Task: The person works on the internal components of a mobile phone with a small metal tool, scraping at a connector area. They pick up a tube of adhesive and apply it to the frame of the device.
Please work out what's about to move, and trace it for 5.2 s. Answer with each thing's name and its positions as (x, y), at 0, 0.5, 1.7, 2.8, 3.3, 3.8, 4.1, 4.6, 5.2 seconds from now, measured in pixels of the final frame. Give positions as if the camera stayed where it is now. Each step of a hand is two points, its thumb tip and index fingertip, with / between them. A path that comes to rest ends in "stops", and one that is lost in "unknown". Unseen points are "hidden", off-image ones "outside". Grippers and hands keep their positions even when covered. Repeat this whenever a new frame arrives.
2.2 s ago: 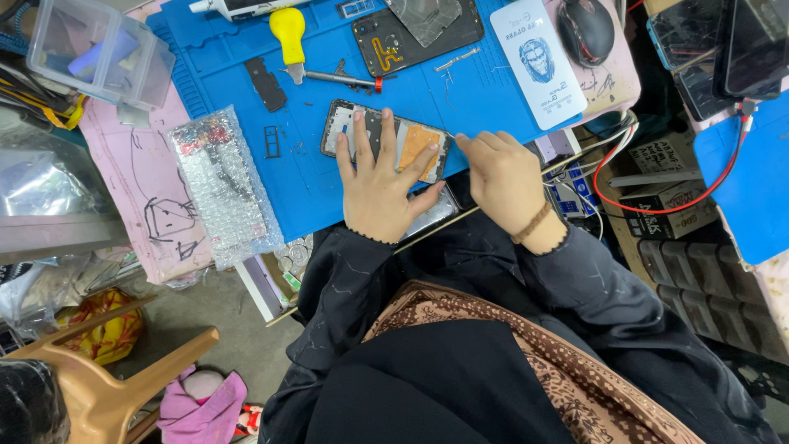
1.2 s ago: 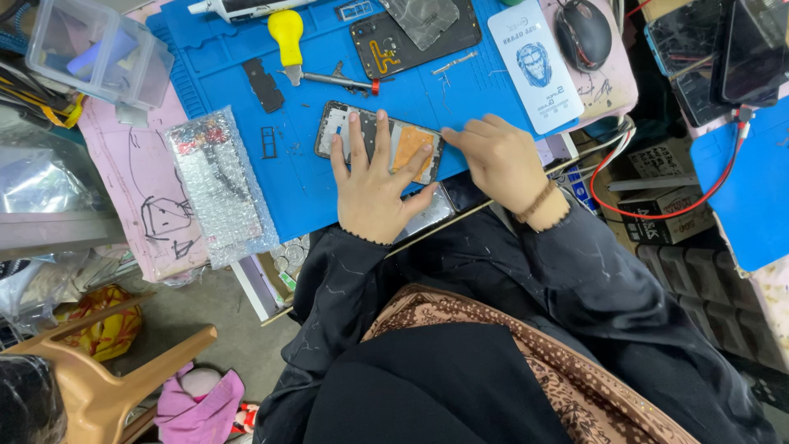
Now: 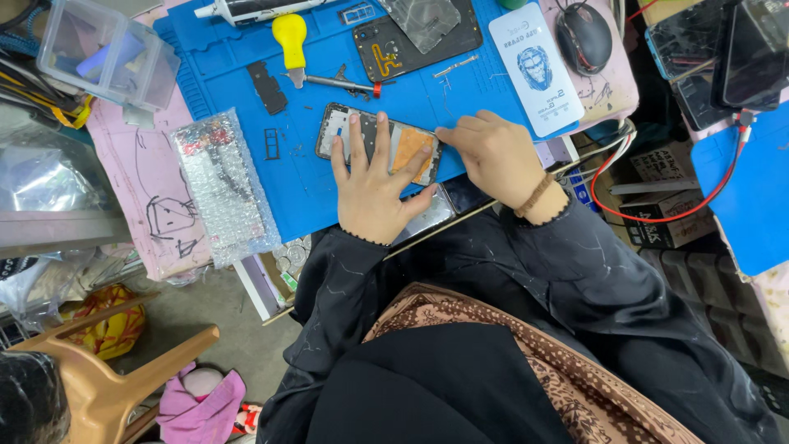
thin metal scraping tool: hidden (432, 131) (430, 124) (401, 127) (406, 129) (411, 129) (421, 122) (405, 136) (409, 138)
right hand: (462, 147)/(440, 133) (458, 143)/(439, 131) (411, 133)/(397, 120) (418, 131)/(406, 122) (430, 137)/(413, 127) (421, 133)/(408, 126) (418, 141)/(411, 122) (405, 141)/(407, 133) (411, 145)/(400, 134)

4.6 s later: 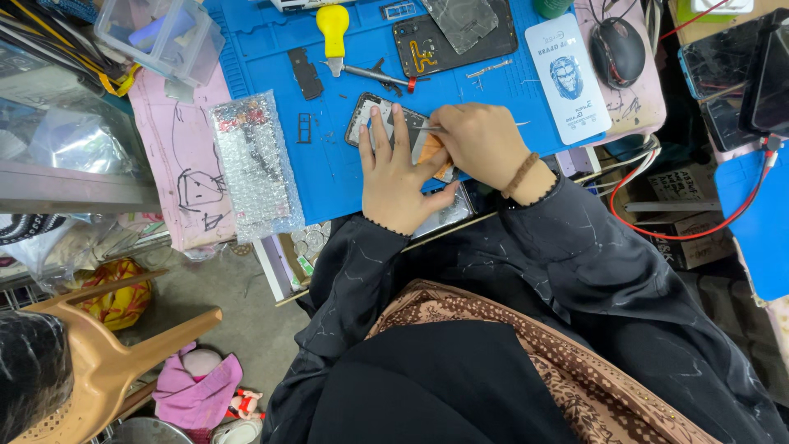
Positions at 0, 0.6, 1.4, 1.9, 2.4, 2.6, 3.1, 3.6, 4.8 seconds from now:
thin metal scraping tool: (434, 128) (438, 130) (491, 68) (483, 136) (464, 127) hidden hidden hidden hidden
right hand: (434, 133)/(437, 125) (439, 136)/(430, 126) (487, 80)/(485, 66) (488, 144)/(482, 133) (479, 138)/(468, 132) (474, 137)/(460, 130) (476, 143)/(451, 126) (469, 140)/(449, 126) (455, 138)/(435, 122)

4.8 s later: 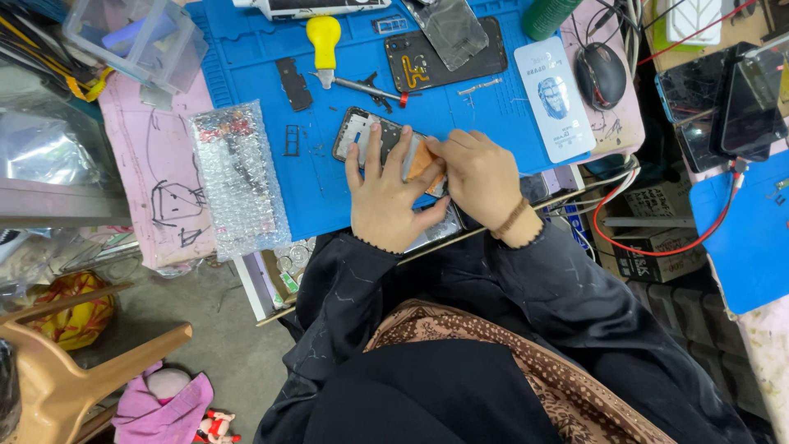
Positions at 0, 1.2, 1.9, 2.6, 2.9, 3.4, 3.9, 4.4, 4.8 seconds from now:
right hand: (450, 157)/(430, 142) (459, 162)/(442, 149) (454, 158)/(439, 147) (459, 154)/(444, 141) (453, 148)/(446, 143) (441, 141)/(444, 140) (443, 144)/(441, 141) (442, 144)/(434, 129) (443, 143)/(434, 135)

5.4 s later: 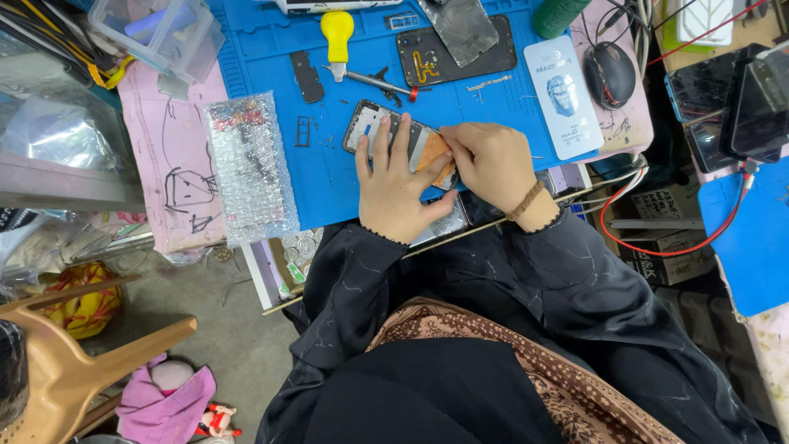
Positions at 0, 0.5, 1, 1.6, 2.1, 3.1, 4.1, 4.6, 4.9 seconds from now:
thin metal scraping tool: hidden hidden (428, 127) (441, 118) (417, 129) (440, 133) hidden hidden hidden
right hand: (450, 139)/(442, 132) (438, 140)/(430, 127) (437, 131)/(429, 127) (435, 136)/(428, 125) (428, 134)/(436, 122) (452, 139)/(453, 131) (438, 136)/(424, 125) (443, 139)/(421, 124) (438, 137)/(417, 121)

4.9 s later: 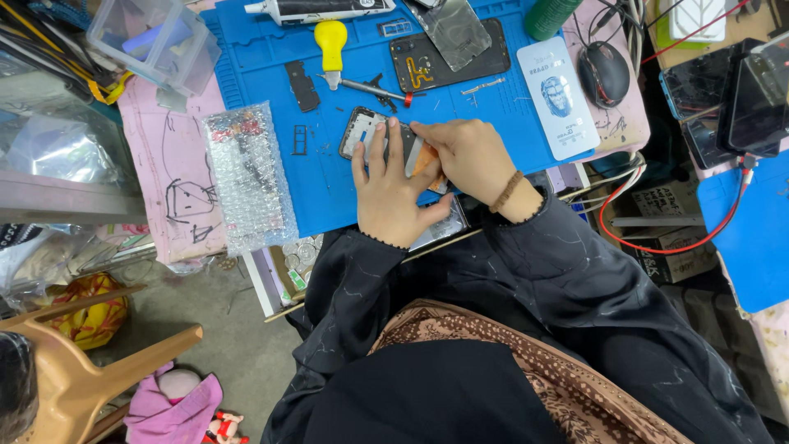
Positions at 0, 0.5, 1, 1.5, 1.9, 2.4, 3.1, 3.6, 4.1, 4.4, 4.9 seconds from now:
thin metal scraping tool: hidden hidden (425, 133) (438, 162) (448, 185) (480, 152) (455, 147) stops
left hand: (448, 199)/(439, 162) (448, 198)/(438, 163) (449, 198)/(440, 163) (449, 197)/(438, 154) (436, 192)/(446, 170) (390, 155)/(381, 152) (445, 200)/(433, 155) (443, 193)/(434, 154) stops
right hand: (435, 141)/(413, 125) (443, 138)/(418, 120) (438, 137)/(419, 125) (460, 138)/(446, 125) (454, 190)/(444, 175) (476, 158)/(482, 157) (471, 158)/(459, 145) (472, 156)/(460, 144) (459, 149)/(449, 140) (450, 145)/(441, 137) (458, 147)/(447, 136)

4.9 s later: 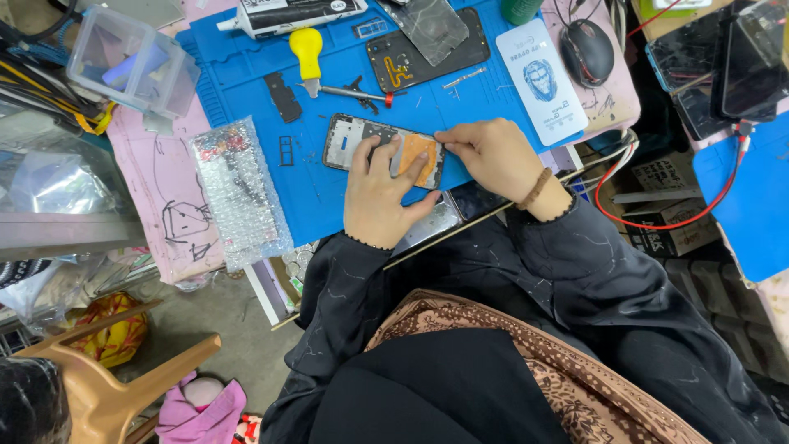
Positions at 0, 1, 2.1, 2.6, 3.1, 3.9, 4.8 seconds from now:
thin metal scraping tool: (444, 141) hidden hidden hidden (427, 134) hidden (525, 142)
right hand: (448, 144)/(437, 134) (433, 139)/(439, 137) (431, 140)/(417, 130) (434, 140)/(424, 131) (431, 139)/(431, 135) (430, 142)/(422, 132) (443, 143)/(427, 137)

